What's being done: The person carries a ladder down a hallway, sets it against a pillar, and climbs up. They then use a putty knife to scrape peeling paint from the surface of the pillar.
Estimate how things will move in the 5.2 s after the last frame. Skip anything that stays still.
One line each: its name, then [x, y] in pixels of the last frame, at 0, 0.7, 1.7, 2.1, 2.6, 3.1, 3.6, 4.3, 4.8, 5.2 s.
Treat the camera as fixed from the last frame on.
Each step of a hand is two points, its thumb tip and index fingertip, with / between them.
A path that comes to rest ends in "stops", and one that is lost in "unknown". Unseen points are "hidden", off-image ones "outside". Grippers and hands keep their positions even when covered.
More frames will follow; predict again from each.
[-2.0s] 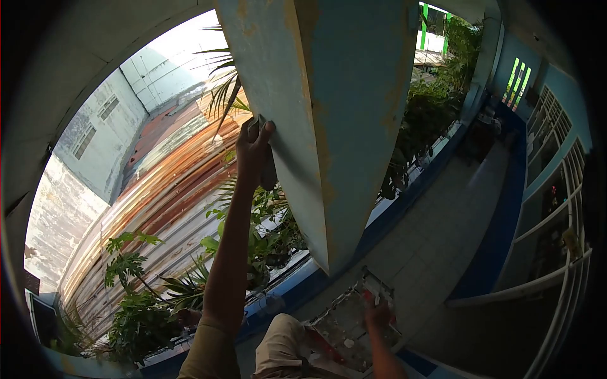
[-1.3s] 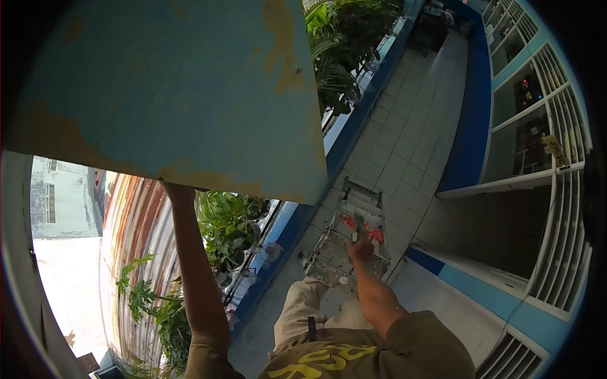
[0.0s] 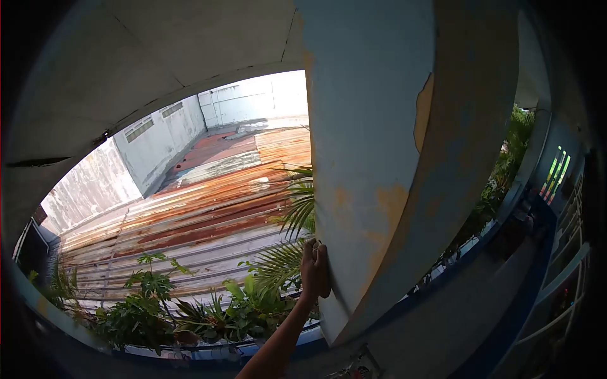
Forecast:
wide metal scraper: hidden [380, 344] [360, 254] [359, 243] [358, 244] [359, 255] [365, 248] [369, 230] [377, 203] [386, 194]
left hand: [322, 245]/[318, 239] [332, 290]/[316, 263] [340, 264]/[347, 228] [345, 263]/[348, 221] [345, 260]/[349, 219] [350, 266]/[351, 221] [345, 259]/[354, 211] [350, 252]/[359, 196] [343, 230]/[358, 163] [351, 231]/[365, 153]
right hand: [363, 372]/[372, 371] [391, 350]/[398, 347] [395, 253]/[422, 225] [385, 248]/[406, 218] [384, 231]/[401, 199] [394, 247]/[415, 213] [405, 238]/[424, 200] [417, 202]/[432, 159] [435, 171]/[447, 128] [444, 152]/[454, 108]

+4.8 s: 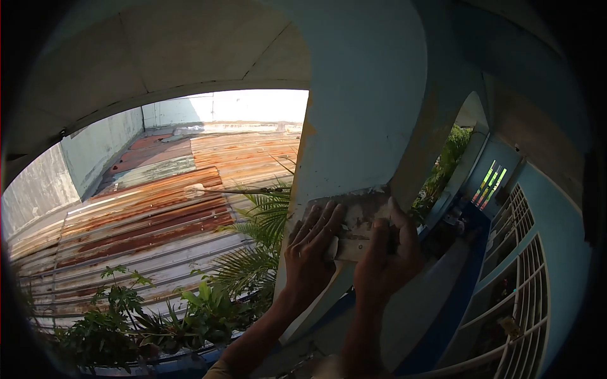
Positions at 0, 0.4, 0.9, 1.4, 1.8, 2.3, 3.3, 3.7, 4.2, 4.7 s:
wide metal scraper: [353, 226] [359, 223] [357, 209] [354, 208] [354, 210] [343, 240] [324, 228] [322, 225] [318, 237] [321, 238]
left hand: [326, 240]/[339, 204] [332, 240]/[345, 200] [331, 231]/[343, 194] [329, 231]/[341, 194] [326, 239]/[340, 200] [324, 257]/[332, 224] [309, 254]/[314, 220] [307, 252]/[311, 219] [302, 262]/[309, 229] [301, 260]/[308, 227]
right hand: [384, 217]/[391, 198] [389, 212]/[396, 192] [388, 200]/[389, 181] [386, 201]/[387, 181] [385, 202]/[383, 184] [368, 223]/[370, 204] [341, 221]/[343, 205] [337, 218]/[339, 203] [333, 229]/[335, 215] [338, 224]/[339, 212]

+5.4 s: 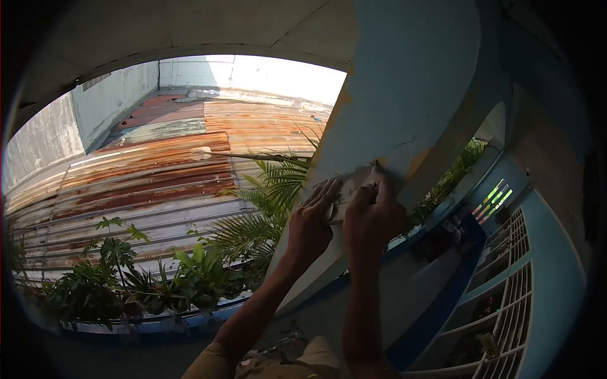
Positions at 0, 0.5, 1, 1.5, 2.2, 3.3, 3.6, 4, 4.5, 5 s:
wide metal scraper: [347, 193] [345, 207] [390, 189] [386, 175] [390, 163] [404, 172] [404, 151] [399, 149] [389, 184] [405, 144]
left hand: [323, 216]/[337, 181] [316, 223]/[332, 191] [382, 224]/[380, 181] [369, 209]/[382, 163] [377, 200]/[391, 151] [385, 193]/[402, 147] [385, 182]/[399, 135] [380, 180]/[392, 135] [374, 204]/[388, 166] [382, 176]/[404, 130]
right hand: [371, 182]/[374, 168] [367, 201]/[376, 186] [396, 188]/[418, 177] [394, 168]/[406, 167] [400, 164]/[414, 163] [415, 151]/[429, 155] [410, 146]/[421, 146] [408, 139]/[418, 140] [398, 176]/[411, 172] [414, 147]/[430, 147]

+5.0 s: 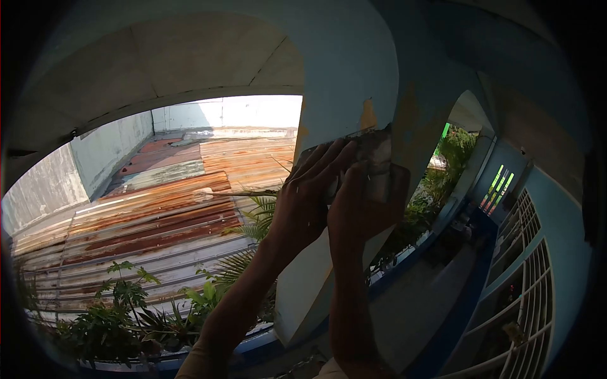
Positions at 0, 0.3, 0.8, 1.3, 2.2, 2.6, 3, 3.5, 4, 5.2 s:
wide metal scraper: [355, 166] [358, 159] [359, 159] [361, 140] [350, 181] [350, 168] [351, 268] [372, 260] [350, 219] [342, 233]
left hand: [343, 199]/[352, 153] [346, 193]/[354, 150] [347, 186]/[356, 141] [350, 180]/[358, 133] [341, 216]/[347, 171] [343, 209]/[341, 162] [332, 313]/[339, 283] [322, 277]/[311, 255] [344, 274]/[308, 243] [348, 294]/[330, 251]
right hand: [360, 167]/[378, 163] [361, 164]/[377, 156] [362, 156]/[378, 150] [368, 146]/[381, 142] [352, 186]/[364, 179] [352, 173]/[364, 168] [355, 268]/[360, 262] [380, 233]/[396, 219] [369, 186]/[387, 161] [347, 229]/[371, 199]

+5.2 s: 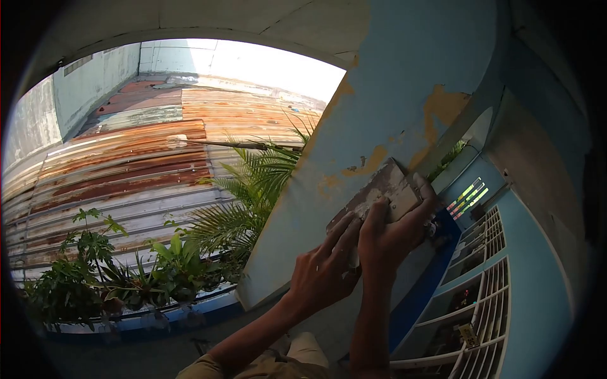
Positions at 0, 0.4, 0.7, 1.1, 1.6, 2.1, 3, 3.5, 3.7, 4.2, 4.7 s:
wide metal scraper: [376, 203] [379, 182] [372, 175] [369, 178] [307, 226] [315, 220] [300, 219] [315, 214] [330, 217] [330, 206] [329, 207]
small putty knife with dark handle: hidden hidden hidden hidden hidden hidden [266, 268] [289, 265] [304, 282] [308, 282] [301, 279]
left hand: [363, 267]/[355, 220] [368, 238]/[371, 187] [356, 239]/[364, 188] [363, 232]/[357, 201] [316, 262]/[312, 238] [295, 220]/[313, 216] [256, 221]/[263, 221] [286, 218]/[288, 228] [297, 227]/[299, 241] [302, 226]/[307, 235] [295, 222]/[303, 226]
right hand: [386, 199]/[417, 175] [387, 180]/[404, 163] [378, 177]/[397, 159] [371, 171]/[389, 155] [341, 240]/[357, 221] [338, 247]/[352, 237] [330, 214]/[329, 211] [328, 215]/[342, 211] [338, 211]/[349, 211] [334, 197]/[351, 190] [332, 195]/[348, 188]

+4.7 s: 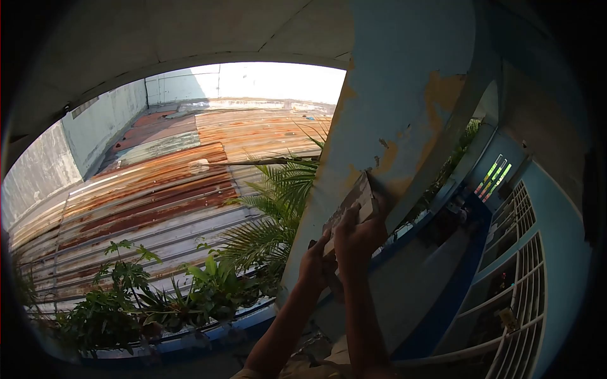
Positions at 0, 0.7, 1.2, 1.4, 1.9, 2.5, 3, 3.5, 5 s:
wide metal scraper: [353, 210] [342, 198] [352, 204] [362, 211] [359, 200] [371, 181] [395, 155] [431, 169] [392, 145]
small putty knife with dark handle: [335, 284] [326, 265] [304, 234] [317, 233] [323, 217] [333, 206] [363, 219] hidden hidden
left hand: [323, 230]/[332, 232] [316, 215]/[323, 220] [318, 187]/[318, 196] [333, 187]/[333, 197] [331, 163]/[330, 176] [333, 145]/[333, 157] [350, 157]/[352, 168] [369, 217]/[335, 182] [380, 249]/[345, 202]
right hand: [353, 199]/[368, 189] [347, 195]/[361, 186] [375, 214]/[379, 213] [384, 219]/[394, 213] [385, 199]/[390, 206] [378, 192]/[407, 183] [410, 157]/[444, 146] [446, 141]/[466, 112] [406, 110]/[425, 87]

